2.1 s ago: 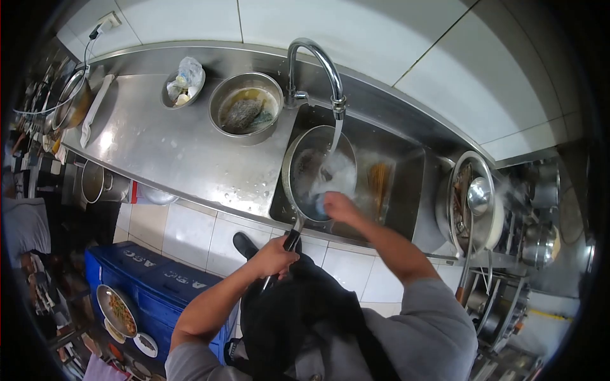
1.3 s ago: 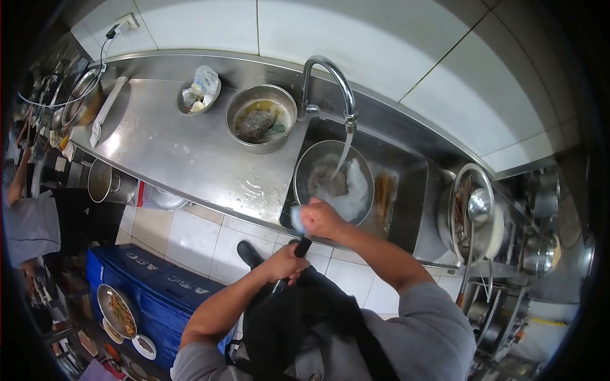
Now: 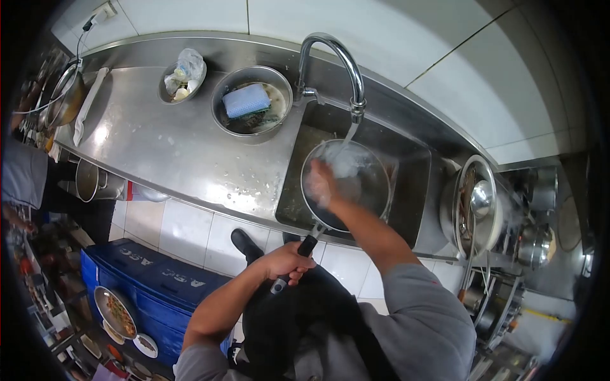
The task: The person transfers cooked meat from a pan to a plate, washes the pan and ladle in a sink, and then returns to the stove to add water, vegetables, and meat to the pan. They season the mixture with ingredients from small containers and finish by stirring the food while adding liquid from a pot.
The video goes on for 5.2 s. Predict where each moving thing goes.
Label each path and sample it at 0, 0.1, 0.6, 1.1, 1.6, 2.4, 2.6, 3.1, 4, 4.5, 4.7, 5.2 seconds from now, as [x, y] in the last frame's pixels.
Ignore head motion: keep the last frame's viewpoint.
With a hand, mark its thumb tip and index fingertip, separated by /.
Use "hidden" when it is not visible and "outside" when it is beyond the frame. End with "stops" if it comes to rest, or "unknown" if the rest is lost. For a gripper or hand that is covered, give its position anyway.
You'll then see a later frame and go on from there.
grey frying pan with black handle: [347, 185] [339, 181] [345, 183] [351, 195] [368, 200] [364, 195] [349, 196] [369, 188] [406, 204] [519, 326] [530, 313] [517, 306]
long steel ladle with wooden handle: [482, 198] [482, 198] [482, 198] [482, 198] [485, 201] [445, 159] [363, 152] [391, 167] [463, 241] [489, 291] [493, 298] [452, 326]
left hand: [314, 265]/[307, 260] [315, 264]/[307, 259] [302, 264]/[296, 258] [302, 265]/[298, 261] [312, 261]/[306, 254] [321, 252]/[315, 251] [317, 247]/[308, 246] [320, 241]/[314, 239] [319, 277]/[319, 265] [450, 362]/[449, 361] [473, 351]/[475, 349] [495, 326]/[495, 323]
right hand: [327, 172]/[319, 171] [300, 191]/[300, 187] [299, 175]/[301, 171] [399, 227]/[401, 219] [472, 278]/[481, 277] [441, 309]/[448, 304] [420, 284]/[423, 277] [383, 308]/[387, 303] [400, 377]/[403, 369] [423, 376]/[425, 372] [435, 363]/[437, 361] [418, 356]/[417, 358]

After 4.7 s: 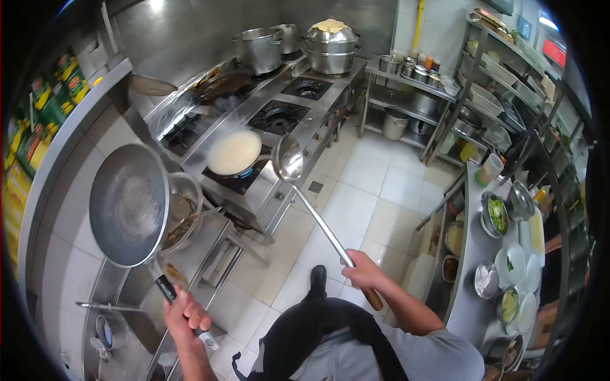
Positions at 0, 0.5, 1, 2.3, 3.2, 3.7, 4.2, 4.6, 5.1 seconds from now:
grey frying pan with black handle: [130, 205] [295, 123] [326, 97] [300, 54] [293, 43] [295, 41] [298, 43] stops
long steel ladle with wooden handle: [289, 158] [380, 176] [369, 99] [262, 34] [265, 29] [279, 22] [284, 28] [262, 23] [259, 37]
left hand: [180, 292]/[176, 290] [310, 156]/[307, 157] [347, 106]/[344, 108] [331, 54]/[330, 55] [322, 39]/[321, 40] [323, 37]/[321, 38] [326, 40]/[324, 42] stops
right hand: [346, 272]/[346, 267] [401, 246]/[405, 246] [409, 146]/[410, 144] [290, 18]/[288, 18] [304, 9]/[300, 9] [321, 5]/[319, 4] [333, 17]/[332, 16] [307, 11]/[306, 11] [288, 18]/[285, 19]

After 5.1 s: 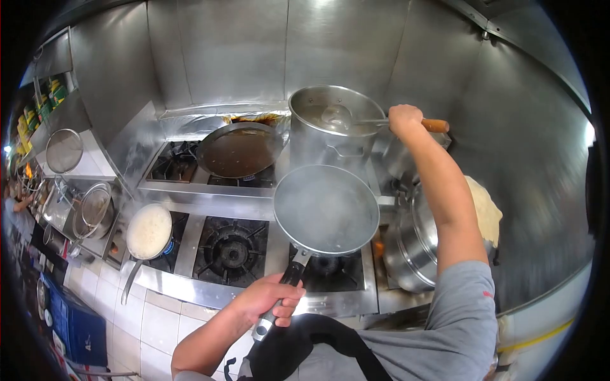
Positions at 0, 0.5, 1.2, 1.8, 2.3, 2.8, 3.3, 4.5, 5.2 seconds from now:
grey frying pan with black handle: [326, 210] [327, 204] [328, 199] [316, 250] [325, 252] stops
long steel ladle with wooden handle: [335, 118] [330, 120] [345, 128] [342, 215] [350, 215] [249, 221] [243, 220] stops
yellow gas lighter: hidden hidden hidden hidden hidden hidden hidden [272, 273] [255, 279]
left hand: [304, 293]/[299, 289] [308, 288]/[303, 283] [311, 281]/[305, 277] [293, 316]/[290, 313] [328, 312]/[323, 313] [173, 270]/[174, 266] [43, 133]/[43, 124] [264, 282]/[273, 271] [243, 283]/[256, 274]
right hand: [399, 122]/[398, 119] [412, 133]/[418, 127] [472, 160]/[471, 152] [401, 310]/[411, 302] [361, 319]/[365, 325] [269, 307]/[275, 312] [223, 300]/[235, 300] [270, 326]/[283, 323] [287, 354]/[291, 356]

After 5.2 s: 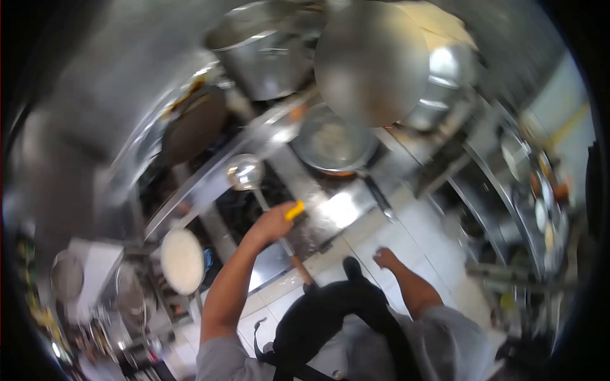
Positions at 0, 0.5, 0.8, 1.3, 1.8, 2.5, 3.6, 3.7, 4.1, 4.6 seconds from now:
yellow gas lighter: [295, 211] hidden [46, 309] hidden hidden hidden hidden hidden hidden hidden
small steel vegetable bowl: hidden hidden hidden outside outside outside outside outside [308, 260] [345, 110]
chopped mixed vegetables: hidden hidden hidden outside outside outside outside outside [309, 256] [341, 127]
right hand: [373, 259]/[378, 258] [365, 266]/[364, 262] [330, 281]/[332, 276] unknown

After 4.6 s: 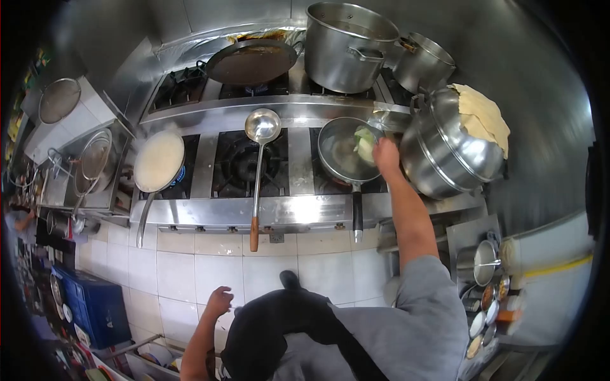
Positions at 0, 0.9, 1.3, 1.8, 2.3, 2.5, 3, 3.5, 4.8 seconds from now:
small steel vegetable bowl: [377, 133] [347, 110] [158, 310] hidden outside outside hidden hidden hidden
chopped mixed vegetables: [365, 144] [354, 156] stops
small steel bowl of floured meat: outside outside outside outside outside outside outside [173, 282] [266, 144]
left hand: [232, 299]/[231, 294] [218, 302]/[217, 296] [172, 326]/[172, 320] outside outside outside outside [162, 290]/[160, 278] [244, 62]/[247, 57]
right hand: [376, 145]/[380, 147] [364, 123]/[363, 122] [176, 289]/[174, 286] [188, 326]/[192, 323] [180, 328]/[184, 324] [193, 320]/[196, 315] [229, 312]/[237, 310] [185, 279]/[191, 283] [281, 155]/[277, 156]

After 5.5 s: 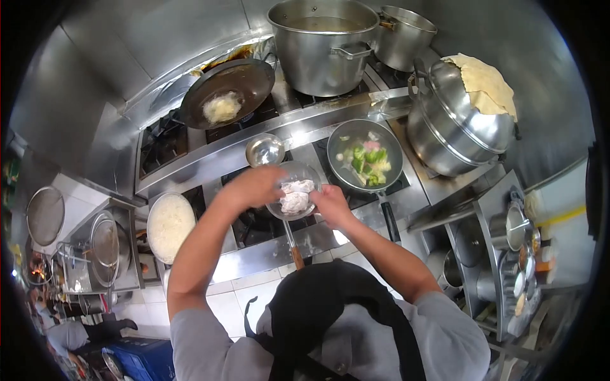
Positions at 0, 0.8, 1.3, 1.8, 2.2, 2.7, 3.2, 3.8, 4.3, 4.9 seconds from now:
small steel bowl of floured meat: [293, 190] [289, 187] [299, 187] [312, 205] [307, 214] [288, 188] [248, 154] [268, 177] [282, 174] [278, 180]
floured piece of meat: [297, 187] [241, 96] [250, 94] hidden hidden hidden hidden hidden hidden hidden
floured piece of meat: [295, 203] [292, 198] [301, 198] [323, 210] [315, 213] [294, 192] [242, 153] [230, 78] hidden hidden
left hand: [281, 189]/[283, 175] [234, 97]/[231, 90] [246, 90]/[245, 87] [319, 222]/[319, 210] [317, 226]/[309, 209] [289, 200]/[284, 189] [241, 143]/[240, 137] [228, 64]/[232, 57] [218, 70]/[222, 59] [283, 195]/[280, 182]
right hand: [309, 193]/[303, 194] [309, 191]/[303, 192] [316, 197]/[312, 197] [328, 209]/[324, 209] [321, 216]/[318, 219] [303, 189]/[299, 191] [267, 156]/[262, 156] [290, 186]/[286, 188] [303, 187]/[300, 191] [293, 186]/[294, 189]

